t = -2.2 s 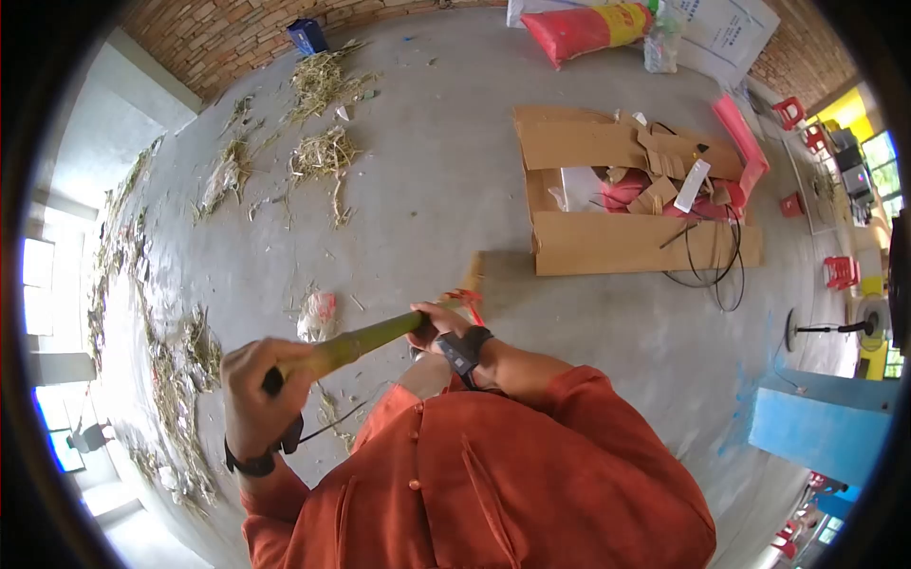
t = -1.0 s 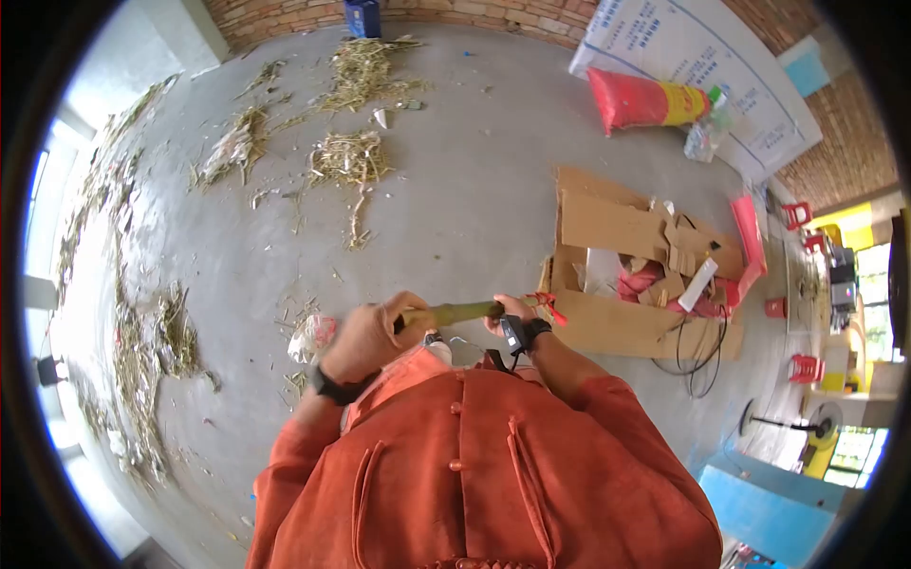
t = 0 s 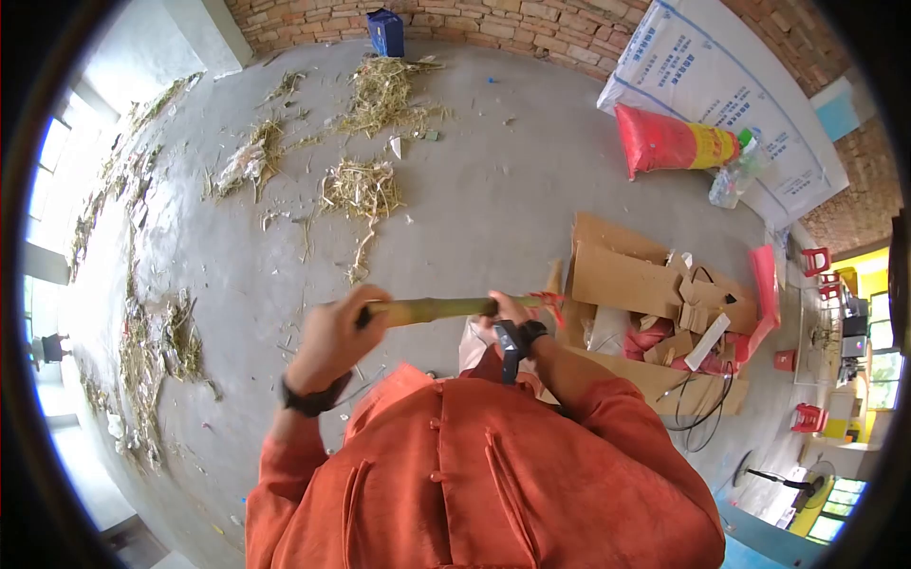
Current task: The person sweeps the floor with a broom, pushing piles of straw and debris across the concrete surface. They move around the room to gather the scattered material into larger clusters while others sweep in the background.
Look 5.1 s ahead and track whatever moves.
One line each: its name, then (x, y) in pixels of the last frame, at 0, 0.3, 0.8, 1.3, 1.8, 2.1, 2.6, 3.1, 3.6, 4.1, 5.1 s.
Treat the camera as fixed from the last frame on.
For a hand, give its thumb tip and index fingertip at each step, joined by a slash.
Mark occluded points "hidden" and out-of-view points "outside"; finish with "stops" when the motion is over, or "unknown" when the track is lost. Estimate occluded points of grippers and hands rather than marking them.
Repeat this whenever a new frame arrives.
broom with green bamboo handle: (481, 306) (513, 258) (519, 154) (551, 148) (550, 56) (610, 108) (618, 94) (587, 38) (601, 84) (545, 54) (551, 76)
left hand: (381, 319)/(383, 301) (448, 233)/(444, 219) (547, 142)/(551, 111) (516, 79)/(512, 72) outside (577, 57)/(571, 53) (600, 46)/(594, 43) (615, 11)/outside (587, 69)/(577, 67) (556, 16)/(545, 12) (532, 31)/(522, 32)
right hand: (487, 293)/(482, 308) (506, 264)/(500, 278) (484, 175)/(482, 182) (539, 177)/(536, 187) (527, 92)/(530, 98) (607, 140)/(603, 145) (605, 123)/(602, 128) (556, 65)/(559, 72) (593, 98)/(592, 103) (526, 82)/(530, 93) (549, 102)/(552, 107)

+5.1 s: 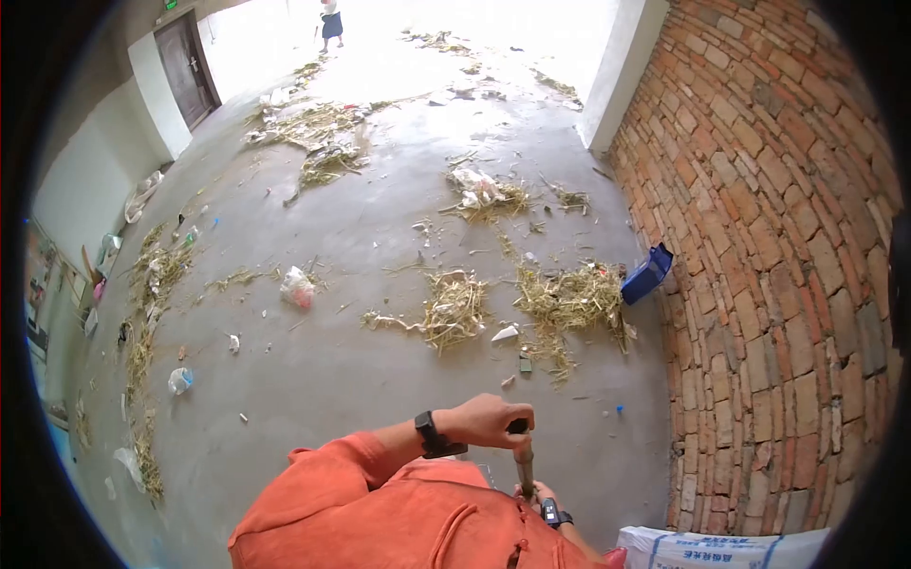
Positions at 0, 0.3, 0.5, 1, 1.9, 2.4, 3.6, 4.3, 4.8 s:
broom with green bamboo handle: (525, 477) (503, 433) (484, 409) (568, 408) (660, 441) (693, 395) (675, 382) (647, 413) (584, 346)
white cone-shaped scrap: (505, 333) (505, 333) (505, 333) (505, 333) (505, 333) (505, 333) (505, 333) (505, 333) (592, 303)
left hand: (524, 439)/(526, 426) (487, 402)/(489, 387) (475, 446)/(469, 427) (506, 395)/(513, 374) (666, 404)/(669, 394) (751, 398)/(750, 388) (697, 424)/(705, 414) (654, 397)/(648, 406) (651, 394)/(637, 397)
right hand: (532, 480)/(520, 485) (504, 425)/(490, 434) (488, 391)/(480, 401) (558, 397)/(547, 403) (634, 441)/(621, 449) (641, 387)/(637, 395) (641, 375)/(634, 378) (629, 416)/(622, 423) (543, 349)/(536, 357)

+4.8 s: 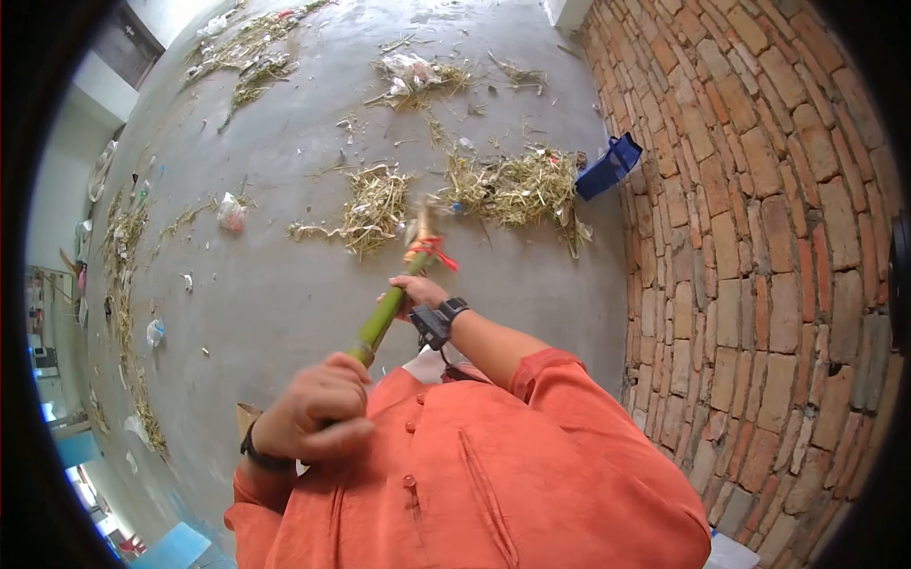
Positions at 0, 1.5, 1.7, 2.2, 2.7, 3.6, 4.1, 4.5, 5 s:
broom with green bamboo handle: (394, 296) (561, 184) (531, 157) (554, 160) (629, 257) (532, 155) (569, 224) (496, 212) (429, 190)
large pile of straw: (521, 188) (525, 171) (478, 134) (428, 129) stops
left hand: (372, 430)/(348, 427) (564, 166)/(564, 184) (590, 181)/(584, 193) (515, 86)/(507, 141) (635, 186)/(621, 201) (639, 219)/(591, 220) (539, 143)/(540, 162) (487, 127)/(487, 163) (361, 232)/(381, 250)
right hand: (392, 278)/(387, 288) (526, 202)/(523, 211) (484, 177)/(483, 187) (507, 183)/(501, 194) (614, 279)/(608, 281) (487, 178)/(481, 190) (568, 232)/(565, 238) (468, 212)/(466, 220) (426, 184)/(429, 199)

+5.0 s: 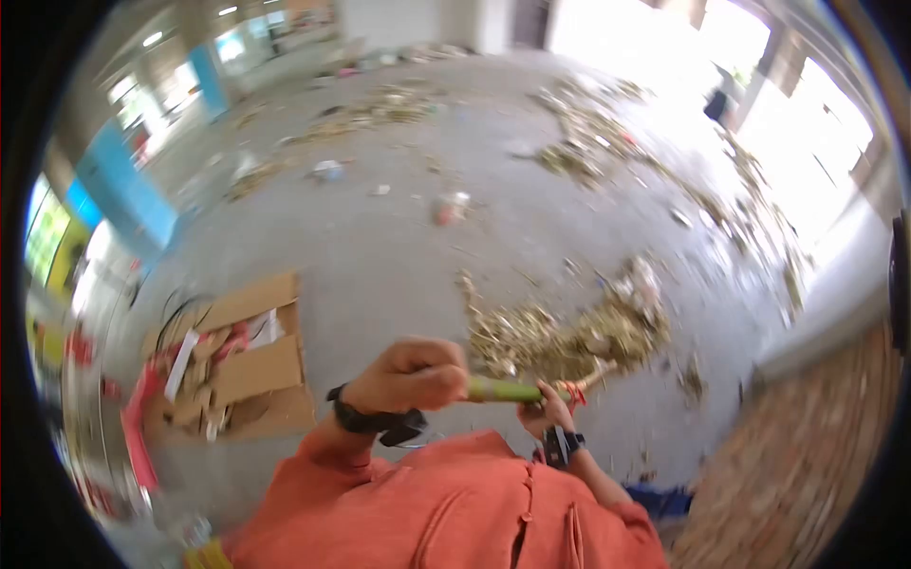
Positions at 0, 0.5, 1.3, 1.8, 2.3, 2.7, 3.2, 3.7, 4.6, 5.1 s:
broom with green bamboo handle: (530, 394) (611, 428) (722, 371) (693, 420) (684, 430) (692, 429) (711, 428) (709, 423) (695, 410) (732, 357)
left hand: (459, 384)/(455, 401) (602, 340)/(583, 355) (780, 344)/(763, 353) (739, 349)/(729, 359) (735, 342)/(726, 352) (740, 339)/(729, 349) (752, 355)/(739, 363) (756, 350)/(747, 357) (743, 349)/(735, 358) (791, 337)/(776, 338)
right hand: (542, 380)/(531, 389) (604, 428)/(595, 430) (678, 365)/(669, 365) (674, 432)/(669, 431) (653, 437)/(645, 438) (659, 436)/(650, 436) (683, 433)/(677, 431) (679, 430)/(669, 428) (662, 412)/(652, 412) (685, 355)/(678, 358)

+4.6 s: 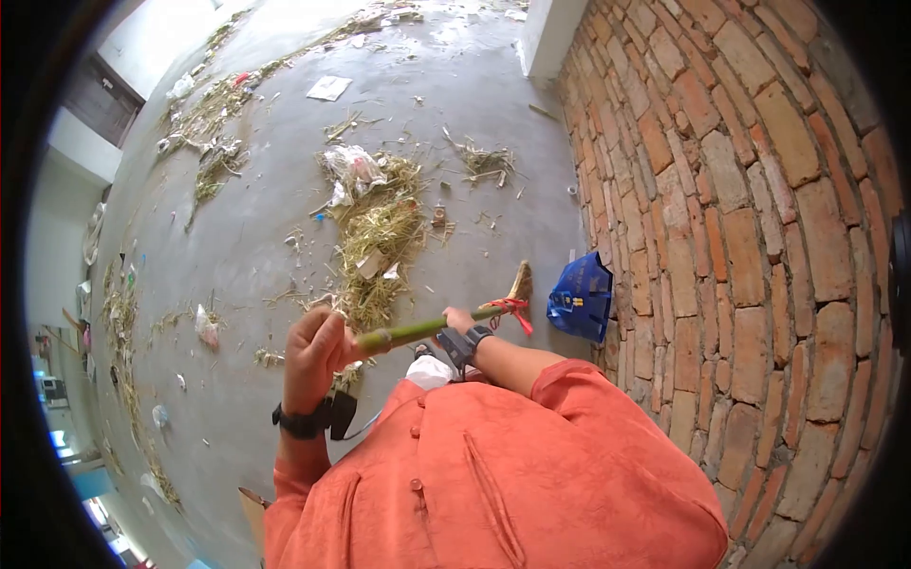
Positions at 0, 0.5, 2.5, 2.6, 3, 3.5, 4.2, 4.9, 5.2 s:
broom with green bamboo handle: (436, 326) (354, 314) (444, 115) (451, 78) (476, 94) (461, 87) (466, 31) (482, 25) (461, 3)
left hand: (336, 317)/(338, 344) (242, 471)/(246, 468) (465, 84)/(458, 87) (502, 60)/(491, 71) (359, 14)/(368, 19) (408, 21)/(412, 24) outside outside outside
right hand: (442, 307)/(434, 320) (361, 295)/(360, 307) (419, 146)/(413, 155) (421, 111)/(414, 118) (471, 122)/(463, 129) (459, 121)/(454, 128) (468, 64)/(459, 71) (467, 56)/(463, 65) (446, 38)/(439, 42)

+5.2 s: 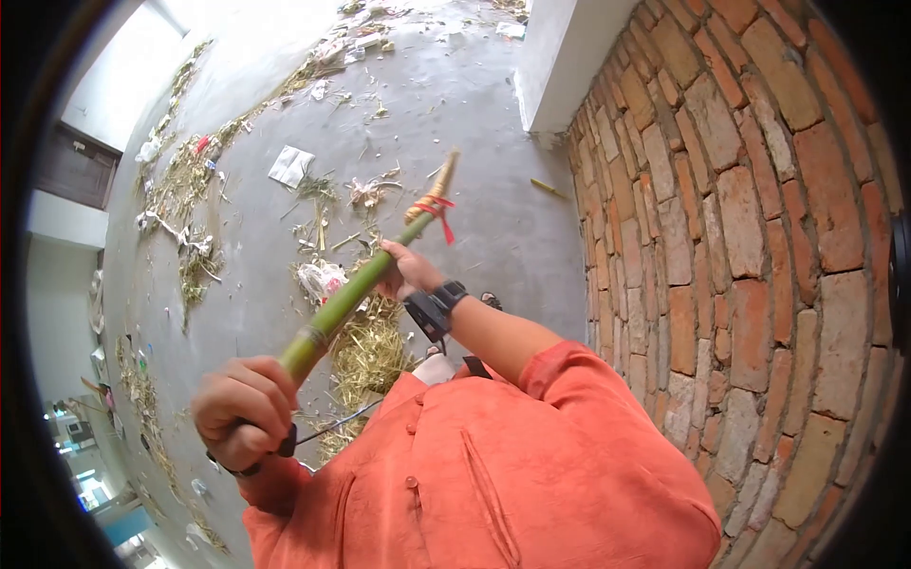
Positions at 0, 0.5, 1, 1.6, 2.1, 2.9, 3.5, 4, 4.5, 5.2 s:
broom with green bamboo handle: (383, 260) (472, 335) (350, 327) (393, 286) (489, 181) (449, 100) (356, 47) (413, 61) outside (432, 3)
left hand: (285, 436)/(285, 430) (390, 329)/(390, 344) (304, 426)/(306, 422) (260, 330)/(267, 328) (404, 146)/(412, 149) (338, 31)/(338, 28) (296, 3)/(307, 7) (336, 16)/(345, 21) outside outside
right hand: (388, 244)/(378, 258) (487, 310)/(477, 314) (374, 285)/(371, 298) (417, 258)/(417, 266) (495, 192)/(492, 204) (451, 129)/(437, 134) (364, 82)/(360, 89) (431, 92)/(426, 98) (374, 37)/(373, 42) (438, 37)/(430, 46)

